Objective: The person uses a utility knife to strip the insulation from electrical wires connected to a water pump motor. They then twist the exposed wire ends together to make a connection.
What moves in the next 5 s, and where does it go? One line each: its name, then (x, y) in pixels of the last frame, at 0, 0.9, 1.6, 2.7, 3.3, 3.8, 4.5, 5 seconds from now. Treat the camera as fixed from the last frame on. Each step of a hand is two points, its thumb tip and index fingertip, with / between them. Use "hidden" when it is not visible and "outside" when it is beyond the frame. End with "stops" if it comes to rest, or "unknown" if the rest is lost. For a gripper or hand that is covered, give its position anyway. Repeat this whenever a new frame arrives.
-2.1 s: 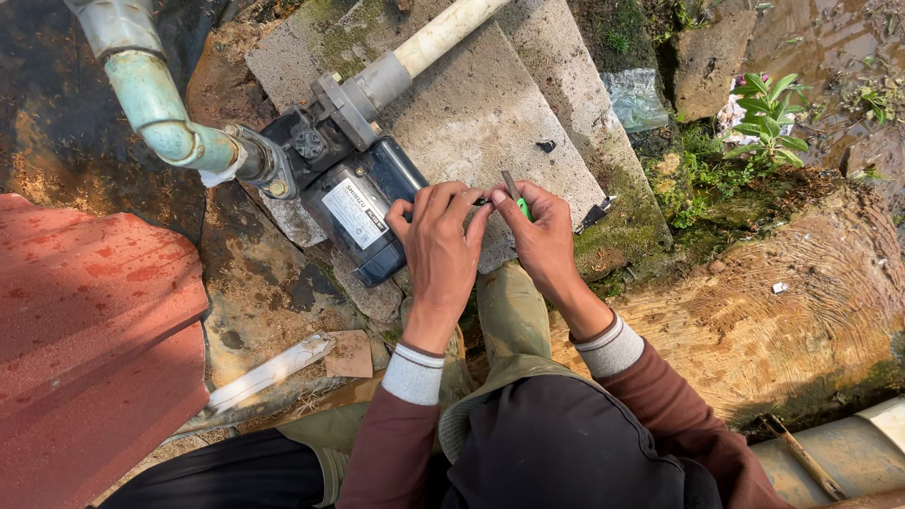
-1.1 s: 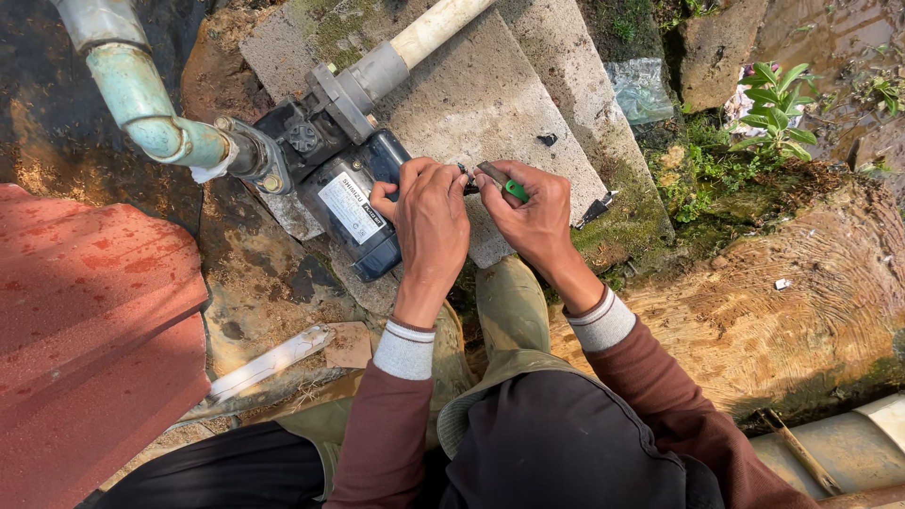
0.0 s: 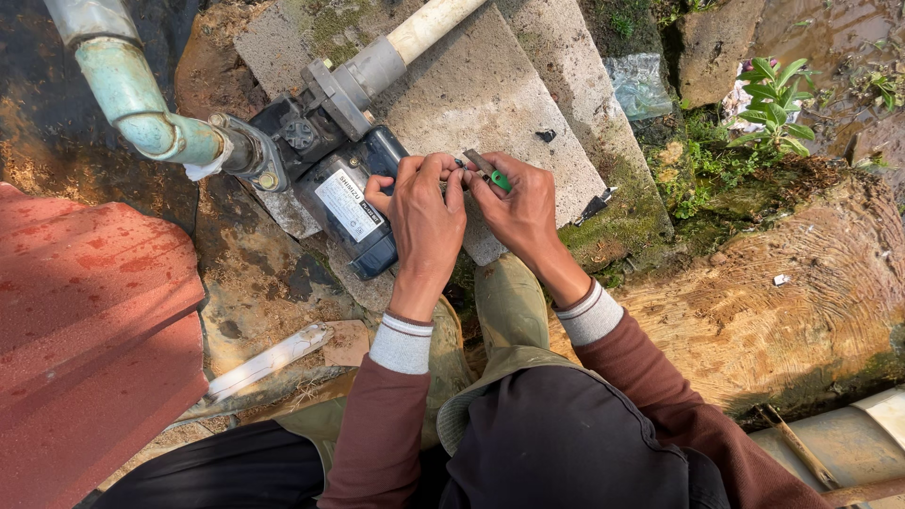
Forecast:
green utility knife: (496, 178) (498, 183) (499, 170) (500, 177) (501, 181) (503, 184) (493, 189) (490, 197)
black taped pump wires: (462, 170) (456, 168) (455, 175) (458, 169) (461, 184) (464, 180) (452, 184) (447, 190)
left hand: (461, 173)/(455, 172) (448, 156)/(443, 150) (441, 179)/(456, 154) (466, 175)/(459, 163) (414, 158)/(415, 161) (463, 184)/(458, 164) (459, 184)/(441, 184) (445, 193)/(443, 182)
right hand: (468, 173)/(473, 165) (467, 178)/(467, 167) (464, 168)/(467, 165) (467, 176)/(470, 171) (471, 181)/(475, 171) (472, 182)/(476, 177) (461, 183)/(466, 180) (458, 192)/(461, 185)

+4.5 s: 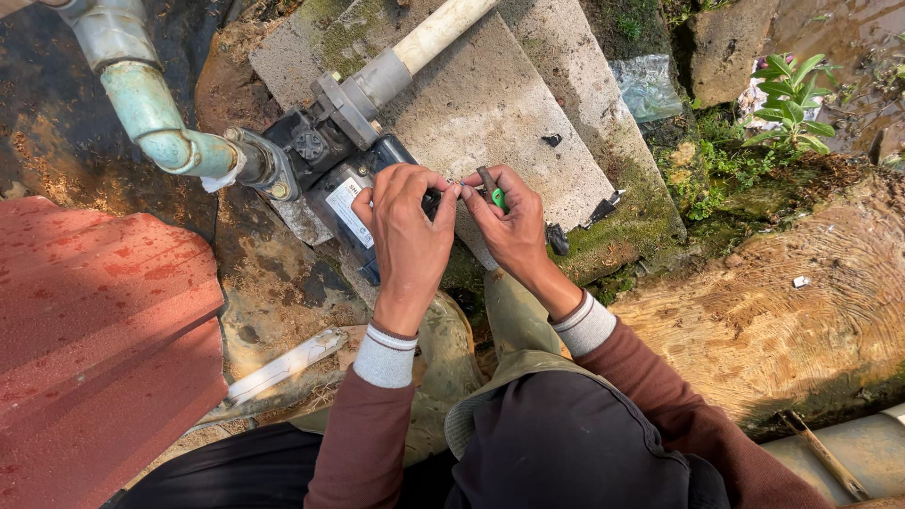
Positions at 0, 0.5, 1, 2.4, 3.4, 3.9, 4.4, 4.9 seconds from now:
green utility knife: (496, 195) (493, 203) (492, 201) (482, 213) (481, 211) (479, 214) (482, 208) (482, 206)
black taped pump wires: (455, 191) (450, 197) (451, 198) (442, 209) (443, 201) (444, 206) (448, 205) (456, 202)
left hand: (461, 191)/(443, 191) (447, 200)/(444, 190) (447, 201)/(441, 184) (431, 204)/(440, 218) (436, 206)/(429, 197) (438, 216)/(430, 214) (436, 218)/(431, 212) (437, 212)/(440, 190)
right hand: (465, 190)/(470, 186) (462, 198)/(465, 192) (462, 197)/(465, 192) (452, 211)/(451, 201) stops

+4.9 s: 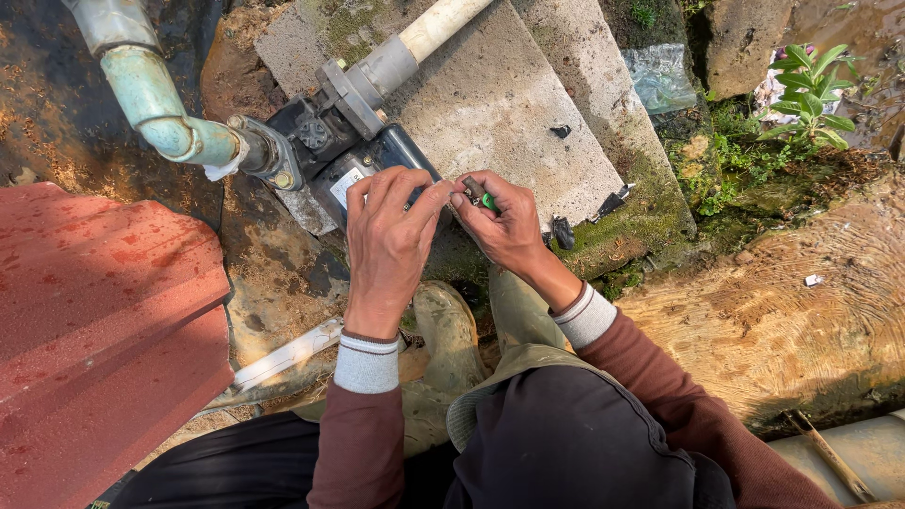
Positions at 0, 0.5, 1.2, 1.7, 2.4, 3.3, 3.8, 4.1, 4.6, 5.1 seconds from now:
green utility knife: (486, 199) (481, 204) (503, 202) (510, 194) (524, 204) (515, 201) (524, 211) (517, 220) (525, 216) (521, 237)
black taped pump wires: (460, 195) (440, 203) (444, 192) (458, 189) (470, 201) (469, 208) stops
left hand: (440, 205)/(443, 184) (430, 199)/(427, 201) (423, 187)/(421, 195) (465, 201)/(457, 188) (485, 220)/(477, 213) (479, 233)/(477, 230) (471, 228)/(470, 224) (476, 218)/(471, 230) (475, 222)/(475, 226) (474, 220)/(472, 222)
right hand: (455, 199)/(455, 191) (448, 205)/(448, 196) (462, 195)/(463, 181) (475, 191)/(477, 176) (489, 214)/(497, 180) (485, 200)/(494, 205) (489, 211)/(490, 213) (488, 215)/(485, 212) (492, 218)/(496, 207) (512, 246)/(511, 229)

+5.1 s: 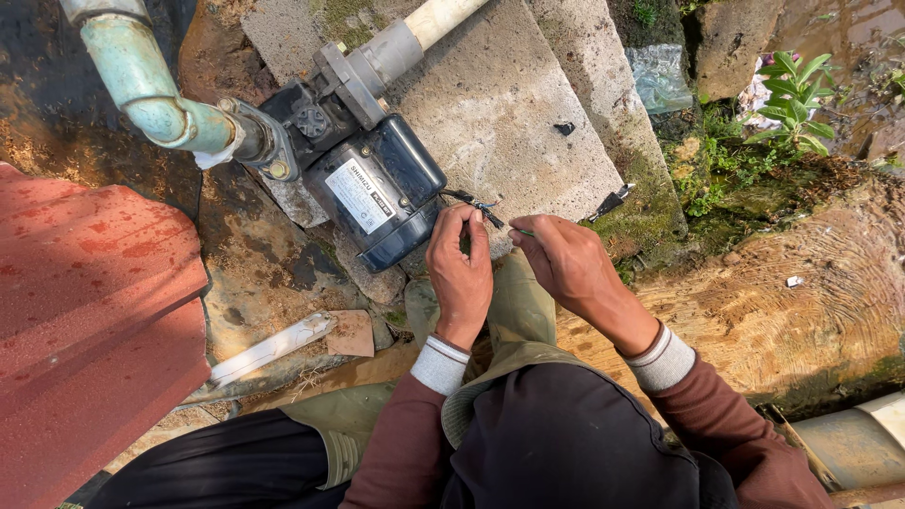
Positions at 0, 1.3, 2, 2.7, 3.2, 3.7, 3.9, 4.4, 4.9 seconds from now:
green utility knife: (526, 232) (510, 216) (506, 214) (522, 246) (500, 230) (496, 230) stops
black taped pump wires: (477, 206) (480, 208) (480, 207) (495, 238) (474, 220) stops
left hand: (477, 213)/(475, 215) (480, 218)/(477, 216) (482, 220)/(477, 220) (502, 249)/(496, 253) (480, 237)/(471, 237) (478, 235)/(471, 232) (481, 236)/(476, 222) (482, 237)/(480, 229) (483, 240)/(481, 230)
right hand: (517, 241)/(517, 224) (533, 242)/(511, 201) (536, 245)/(515, 204) (546, 266)/(525, 232) (528, 259)/(506, 222) (507, 254)/(498, 228) (510, 249)/(503, 227) (513, 245)/(501, 222) (519, 243)/(496, 215)

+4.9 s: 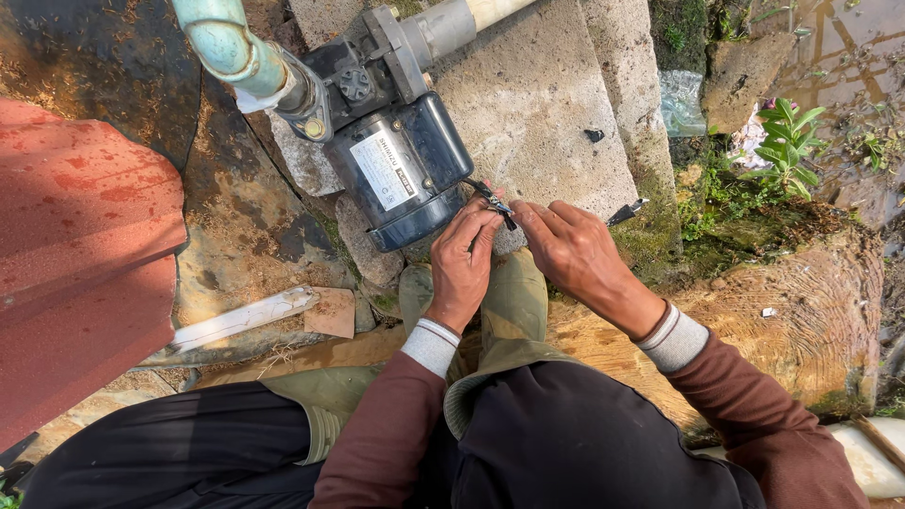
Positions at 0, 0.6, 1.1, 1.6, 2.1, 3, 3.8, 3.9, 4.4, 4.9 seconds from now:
green utility knife: (513, 211) (529, 227) (540, 207) (529, 203) (550, 207) (539, 214) (529, 188) (525, 186) (582, 194) (570, 194)
left hand: (499, 223)/(498, 214) (489, 225)/(491, 222) (495, 217)/(493, 216) (489, 226)/(488, 222) (488, 227)/(494, 211) (502, 185)/(496, 183) (493, 209)/(495, 203) (488, 209)/(493, 200) (476, 197)/(482, 193) (502, 210)/(500, 180)
right hand: (535, 230)/(520, 199) (545, 245)/(537, 223) (509, 210)/(505, 204) (503, 203)/(502, 205) (512, 209)/(513, 196) (503, 215)/(512, 201) (506, 191)/(499, 198) (507, 187)/(501, 197) (565, 185)/(545, 203) (529, 180)/(534, 180)

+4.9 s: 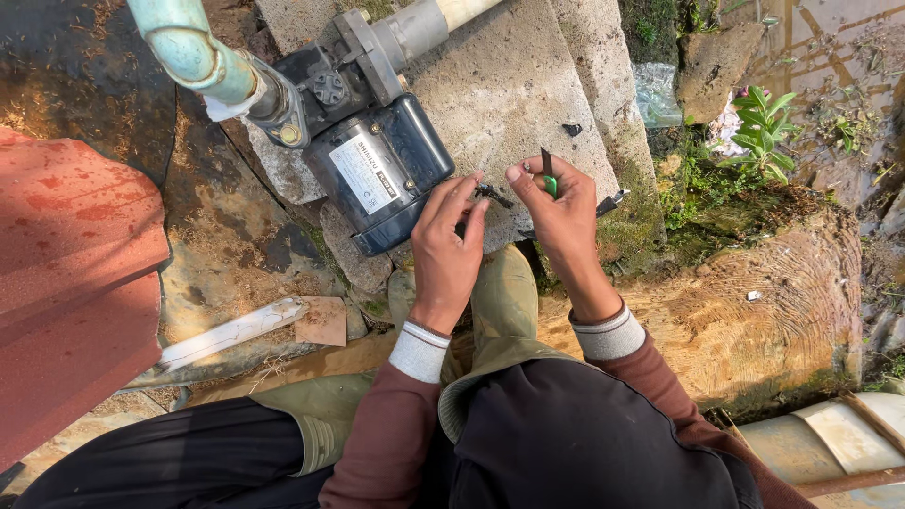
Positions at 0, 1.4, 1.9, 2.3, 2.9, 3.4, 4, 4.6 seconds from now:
green utility knife: (550, 184) (546, 207) (514, 194) (521, 205) (509, 212) (615, 179) (644, 193) (626, 220)
black taped pump wires: (486, 191) (483, 187) (474, 188) (473, 198) (467, 204) (446, 215) (463, 206) (466, 208)
left hand: (483, 204)/(479, 173) (476, 201)/(467, 180) (470, 211)/(464, 196) (459, 210)/(474, 206) (453, 209)/(464, 202) (441, 212)/(454, 218) (474, 221)/(475, 208) (483, 225)/(474, 206)
right hand: (508, 172)/(514, 172) (504, 201)/(508, 184) (489, 191)/(497, 190) (485, 197)/(486, 199) (481, 198)/(473, 202) (593, 162)/(588, 178) (621, 173)/(616, 169) (584, 197)/(592, 189)

